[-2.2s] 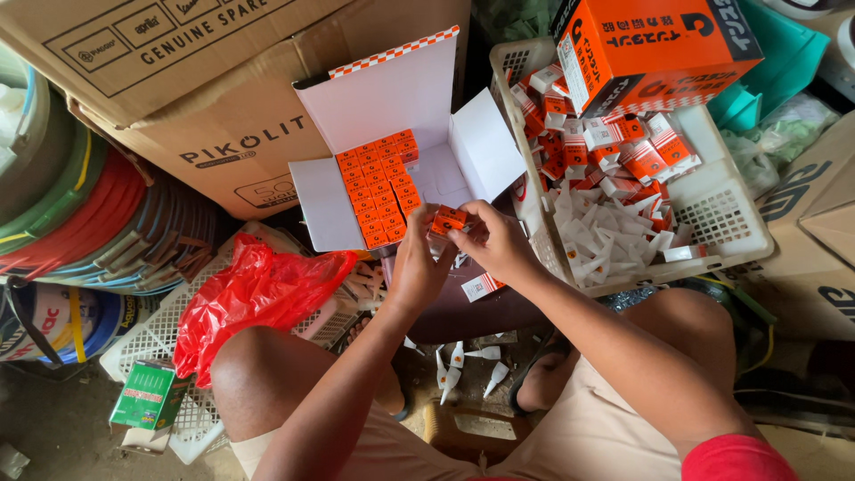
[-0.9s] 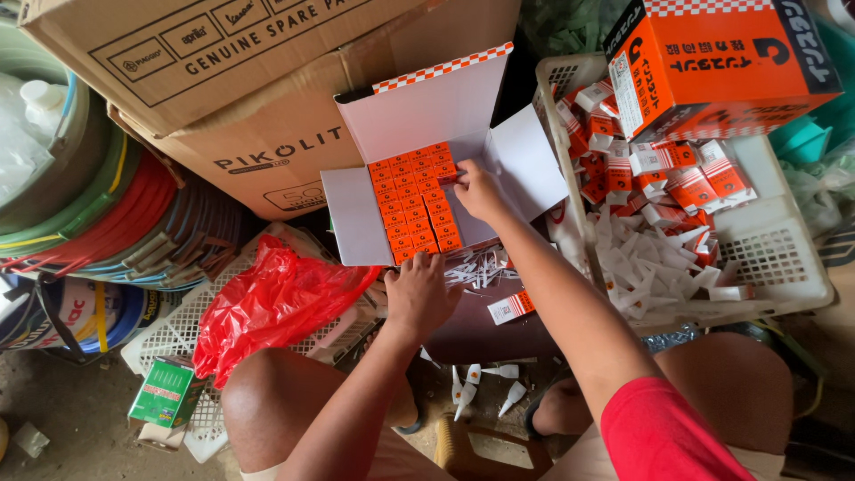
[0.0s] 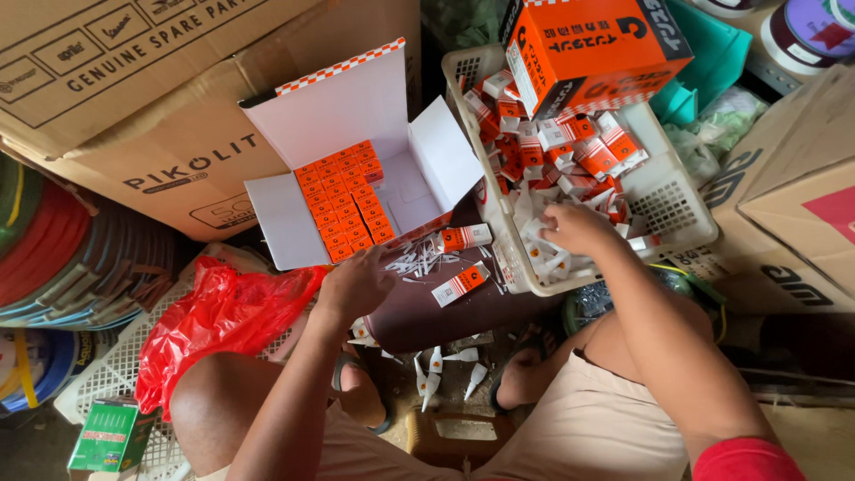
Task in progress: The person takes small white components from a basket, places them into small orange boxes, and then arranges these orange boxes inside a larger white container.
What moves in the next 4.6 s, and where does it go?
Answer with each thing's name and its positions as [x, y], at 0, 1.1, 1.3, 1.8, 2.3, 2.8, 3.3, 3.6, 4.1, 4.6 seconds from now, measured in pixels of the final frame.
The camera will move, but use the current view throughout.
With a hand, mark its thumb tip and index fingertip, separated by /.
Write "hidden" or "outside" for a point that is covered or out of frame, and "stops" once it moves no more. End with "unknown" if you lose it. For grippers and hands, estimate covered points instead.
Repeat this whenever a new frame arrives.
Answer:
small orange box: [461, 283] [463, 281] [460, 257] [434, 237] [448, 245] [436, 241] [438, 242] [442, 240] [430, 237] [433, 246]
small white glue bottle: hidden [547, 195] [547, 182] [512, 191] [475, 213] [462, 217] [476, 211] [481, 208] [465, 205] [456, 228]
left hand: [391, 278]/[386, 253] [446, 306]/[443, 284] [443, 290]/[438, 266] [436, 273]/[419, 241] [439, 280]/[427, 247] [436, 274]/[436, 238] [447, 269]/[414, 230] [440, 269]/[420, 229] [428, 262]/[411, 223] [428, 267]/[428, 222]
right hand: [540, 232]/[548, 224] [543, 200]/[552, 189] [546, 190]/[552, 181] [527, 194]/[516, 210] [466, 236]/[469, 228] [447, 237]/[449, 237] [451, 227]/[461, 223] [455, 221]/[466, 220] [465, 207]/[458, 223] [471, 227]/[454, 212]

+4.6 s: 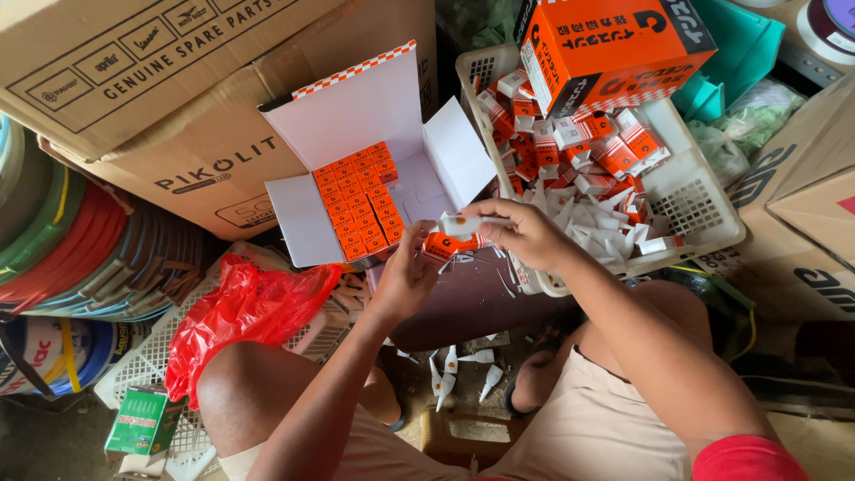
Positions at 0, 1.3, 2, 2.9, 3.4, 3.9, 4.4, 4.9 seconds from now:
small orange box: [442, 243] [441, 251] [410, 238] [413, 239] [414, 239] [431, 248] [437, 250] [440, 252]
thin white nozzle tip: hidden hidden hidden hidden hidden [460, 230] [490, 209] hidden
left hand: [437, 265]/[437, 220] [434, 274]/[445, 231] [399, 263]/[397, 222] [400, 265]/[401, 224] [400, 263]/[402, 223] [416, 273]/[419, 231] [425, 273]/[429, 233] [427, 277]/[434, 234]
right hand: [480, 224]/[463, 210] [461, 240]/[458, 238] [463, 233]/[464, 230] [495, 290]/[500, 295] [468, 253]/[464, 250] [468, 228]/[469, 223] [479, 217]/[476, 210] [464, 239]/[453, 238]

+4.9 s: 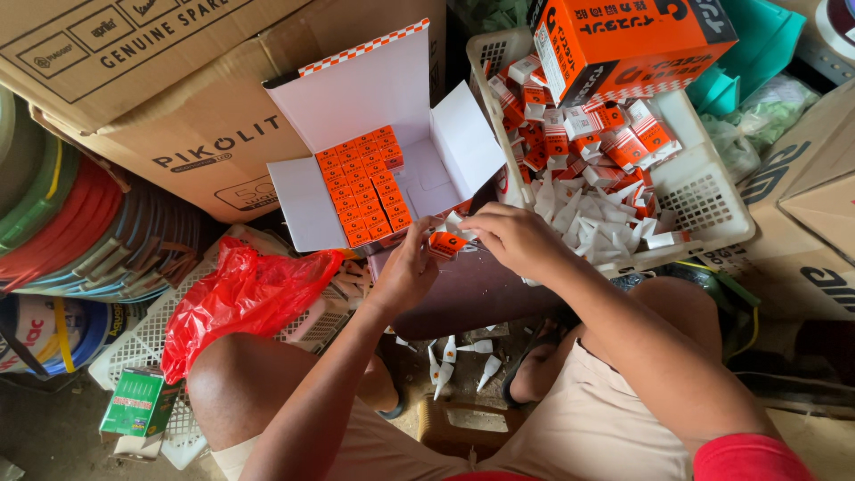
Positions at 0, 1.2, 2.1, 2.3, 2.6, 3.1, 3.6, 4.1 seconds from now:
small orange box: [448, 240] [428, 221] [432, 225] [428, 225] [430, 226] [436, 238] [428, 231] [441, 242]
left hand: [434, 265]/[442, 222] [424, 246]/[414, 205] [422, 251]/[416, 208] [422, 250]/[415, 208] [421, 252]/[416, 209] [428, 259]/[423, 219] [441, 256]/[419, 212] [451, 263]/[434, 223]
right hand: [473, 227]/[462, 226] [490, 306]/[493, 280] [481, 283]/[476, 269] [485, 271]/[486, 261] [477, 259]/[476, 258] [474, 251]/[479, 254] [453, 232]/[460, 229] [453, 223]/[449, 211]

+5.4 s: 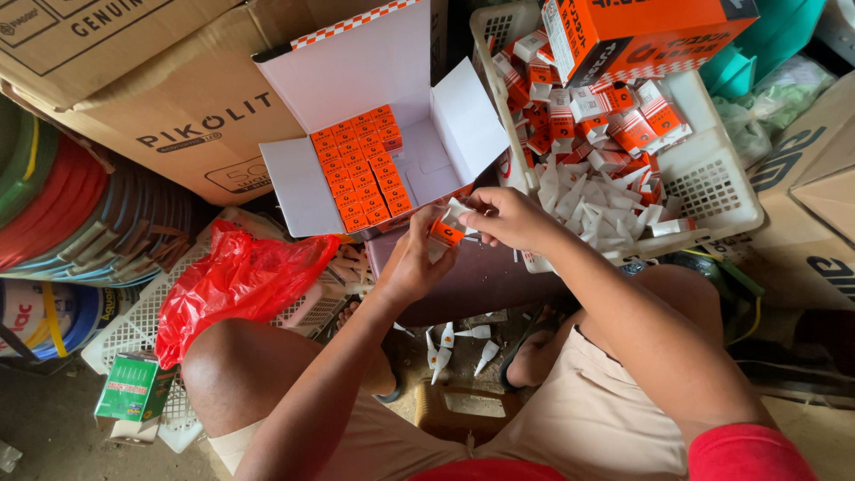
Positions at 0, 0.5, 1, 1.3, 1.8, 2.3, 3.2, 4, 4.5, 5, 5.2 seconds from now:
small orange box: [449, 228] [445, 226] [446, 227] [442, 222] [440, 222] [441, 222] [451, 227] [434, 219] [419, 164] [397, 144] [392, 142]
left hand: [456, 252]/[443, 211] [454, 248]/[439, 210] [455, 252]/[444, 210] [454, 243]/[435, 202] [457, 244]/[442, 206] [458, 244]/[442, 207] [446, 220]/[435, 217] [434, 213]/[414, 201] [406, 246]/[377, 207] [410, 260]/[367, 214] [409, 264]/[368, 213]
right hand: [466, 219]/[464, 219] [472, 224]/[456, 215] [454, 216]/[453, 196] [460, 208]/[449, 196] [455, 215]/[441, 204] [454, 218]/[438, 206] [443, 248]/[441, 220] [439, 234]/[435, 205] [424, 174]/[424, 152] [406, 158]/[409, 140] [408, 159]/[410, 133]

